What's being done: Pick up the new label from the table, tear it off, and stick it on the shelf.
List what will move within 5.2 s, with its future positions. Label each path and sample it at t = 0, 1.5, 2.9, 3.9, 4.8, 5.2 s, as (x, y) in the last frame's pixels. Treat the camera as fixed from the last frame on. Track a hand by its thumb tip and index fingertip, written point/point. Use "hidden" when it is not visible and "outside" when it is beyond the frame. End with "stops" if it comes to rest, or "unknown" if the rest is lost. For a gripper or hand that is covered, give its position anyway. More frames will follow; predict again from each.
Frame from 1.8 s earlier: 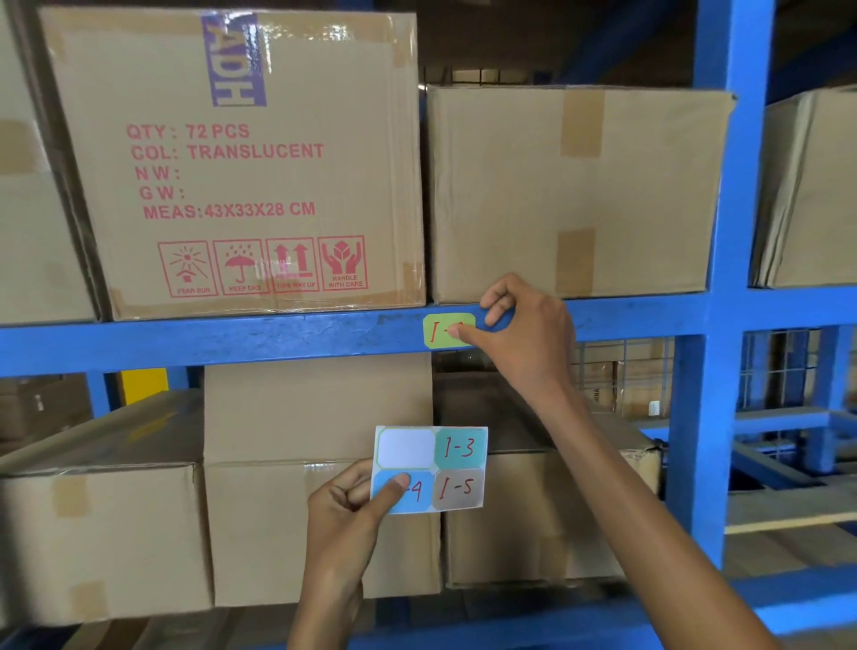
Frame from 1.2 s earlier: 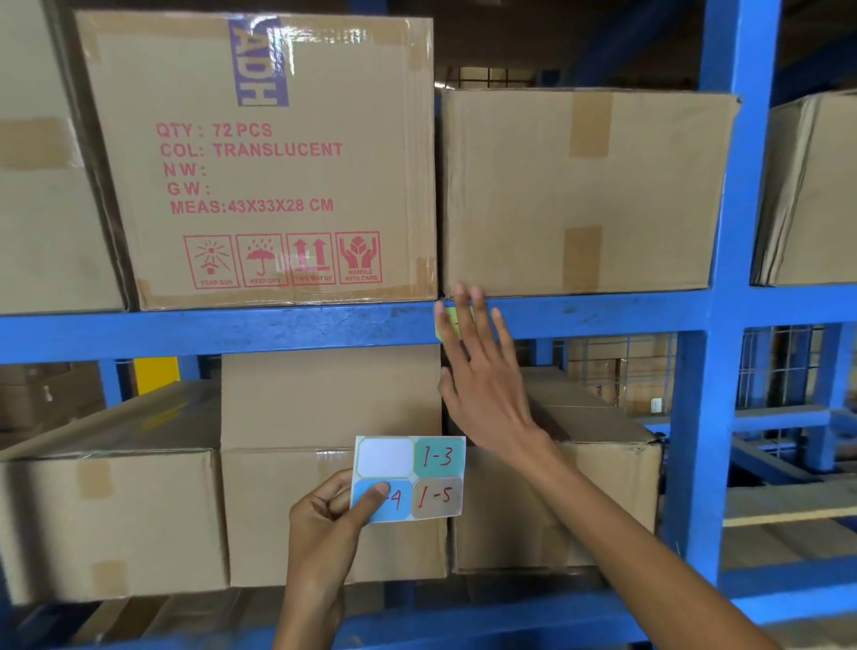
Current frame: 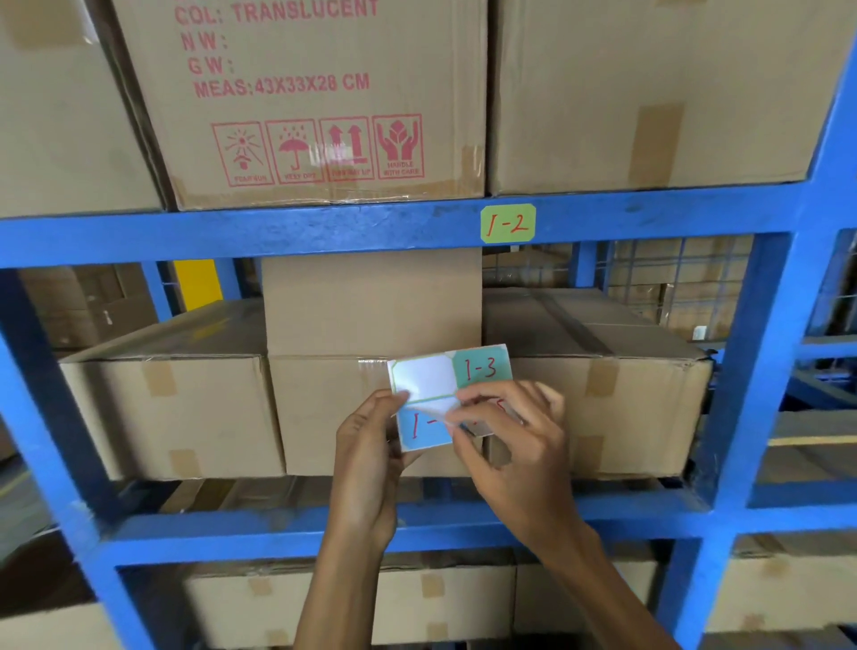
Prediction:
white label backing sheet: (453, 395) (422, 507) (421, 530) (412, 550) (454, 628) (628, 597)
blue label 1-4: (427, 425) (501, 548) (503, 542) (504, 541) (485, 541) (485, 541)
teal label 1-3: (482, 366) (446, 483) (448, 505) (441, 524) (490, 606) (657, 573)
tan label 1-5: (481, 415) (453, 523) (453, 548) (445, 572) outside (672, 632)
left hand: (408, 395)/(425, 387) (377, 505)/(383, 511) (376, 524)/(384, 528) (364, 541)/(374, 547) (405, 607)/(414, 616) (635, 621)/(602, 568)
right hand: (458, 417)/(461, 412) (509, 543)/(516, 540) (547, 538)/(560, 543) (464, 602)/(496, 531) (532, 614)/(534, 577) (683, 579)/(693, 550)

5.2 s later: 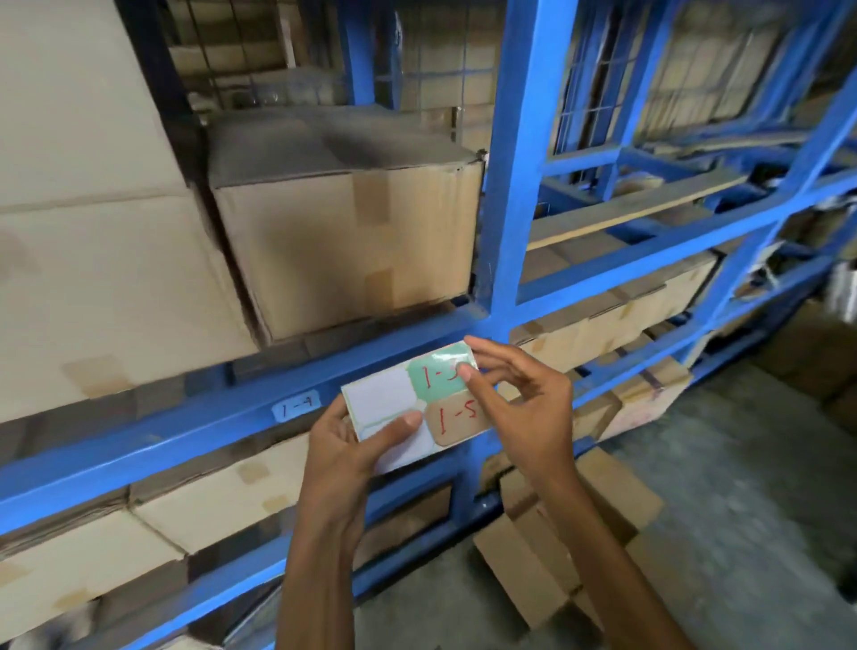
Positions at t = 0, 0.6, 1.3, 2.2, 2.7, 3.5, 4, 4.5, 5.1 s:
white label backing sheet: (419, 403) (506, 354) (540, 303) (621, 153) (610, 148) (597, 164) (594, 163) (596, 157) (597, 171)
teal label 1-3: (442, 373) (529, 332) (601, 292) outside outside outside outside outside outside
tan label 1-5: (457, 417) (535, 363) (561, 314) (652, 163) (640, 158) (627, 172) (624, 171) (629, 164) (638, 175)
left hand: (423, 422)/(397, 386) (523, 364)/(497, 331) (548, 318)/(540, 297) (636, 174)/(614, 142) (618, 170)/(604, 132) (608, 186)/(594, 150) (617, 181)/(581, 150) (606, 169)/(586, 141) (615, 171)/(587, 149)
right hand: (464, 369)/(470, 340) (535, 326)/(540, 321) (602, 287)/(615, 282) outside outside outside (654, 28)/outside (695, 57)/outside (661, 169)/(665, 143)

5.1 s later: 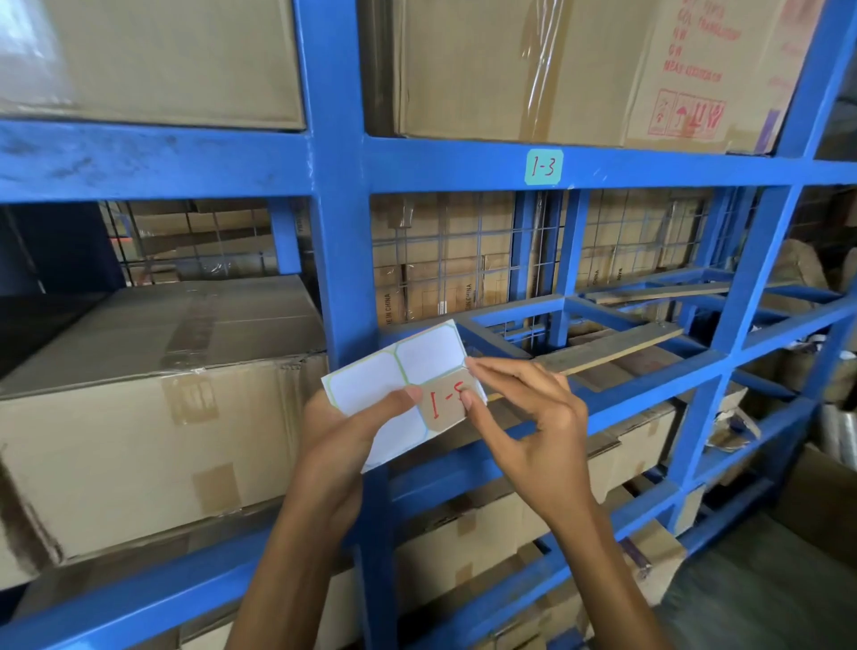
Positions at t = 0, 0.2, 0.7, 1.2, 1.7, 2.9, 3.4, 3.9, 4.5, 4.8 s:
white label backing sheet: (403, 391) (405, 401) (407, 420) (406, 433) (403, 445) (435, 464) (425, 456) (433, 468) (423, 481) (418, 493)
tan label 1-5: (449, 398) (451, 410) (449, 433) (447, 456) (446, 493) (540, 456) stops
left hand: (416, 396)/(398, 364) (418, 404)/(400, 374) (404, 405)/(397, 388) (407, 415)/(401, 398) (399, 426)/(390, 414) (434, 448)/(425, 442) (424, 441)/(414, 433) (432, 451)/(420, 445) (422, 464)/(411, 462) (418, 479)/(407, 474)
right hand: (473, 393)/(475, 363) (471, 406)/(474, 377) (456, 430)/(467, 390) (456, 441)/(465, 418) (472, 479)/(476, 479) (532, 465)/(548, 456) (528, 458)/(544, 450) (544, 444)/(559, 442) (491, 493)/(527, 445) (496, 495)/(536, 440)

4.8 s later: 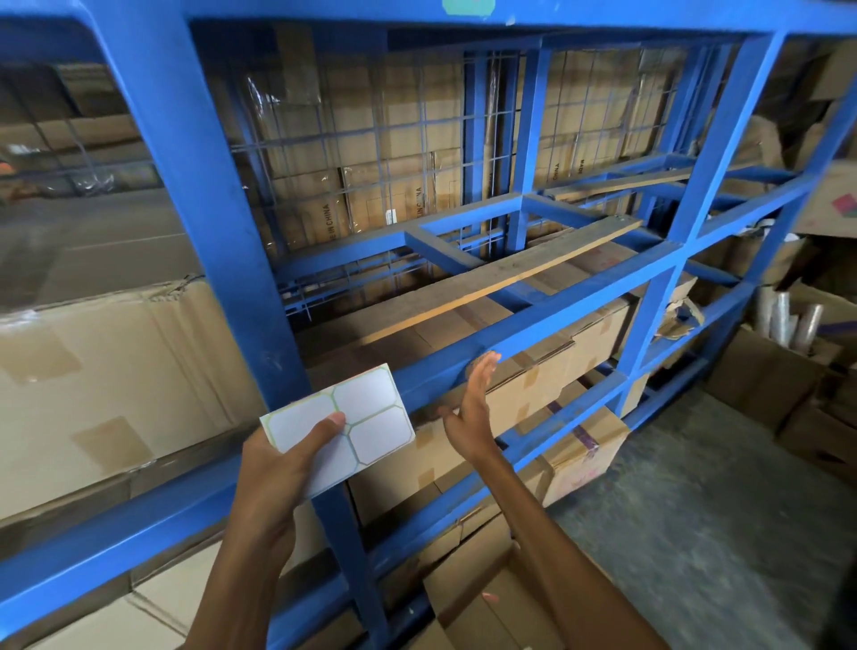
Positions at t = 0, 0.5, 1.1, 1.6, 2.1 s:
white label backing sheet: (341, 428) (308, 505) outside outside hidden
tan label 1-5: (482, 365) (453, 370) (453, 370) hidden hidden
left hand: (341, 412)/(327, 409) (306, 490)/(293, 482) outside outside unknown
right hand: (448, 409)/(487, 350) (424, 421)/(462, 373) outside unknown

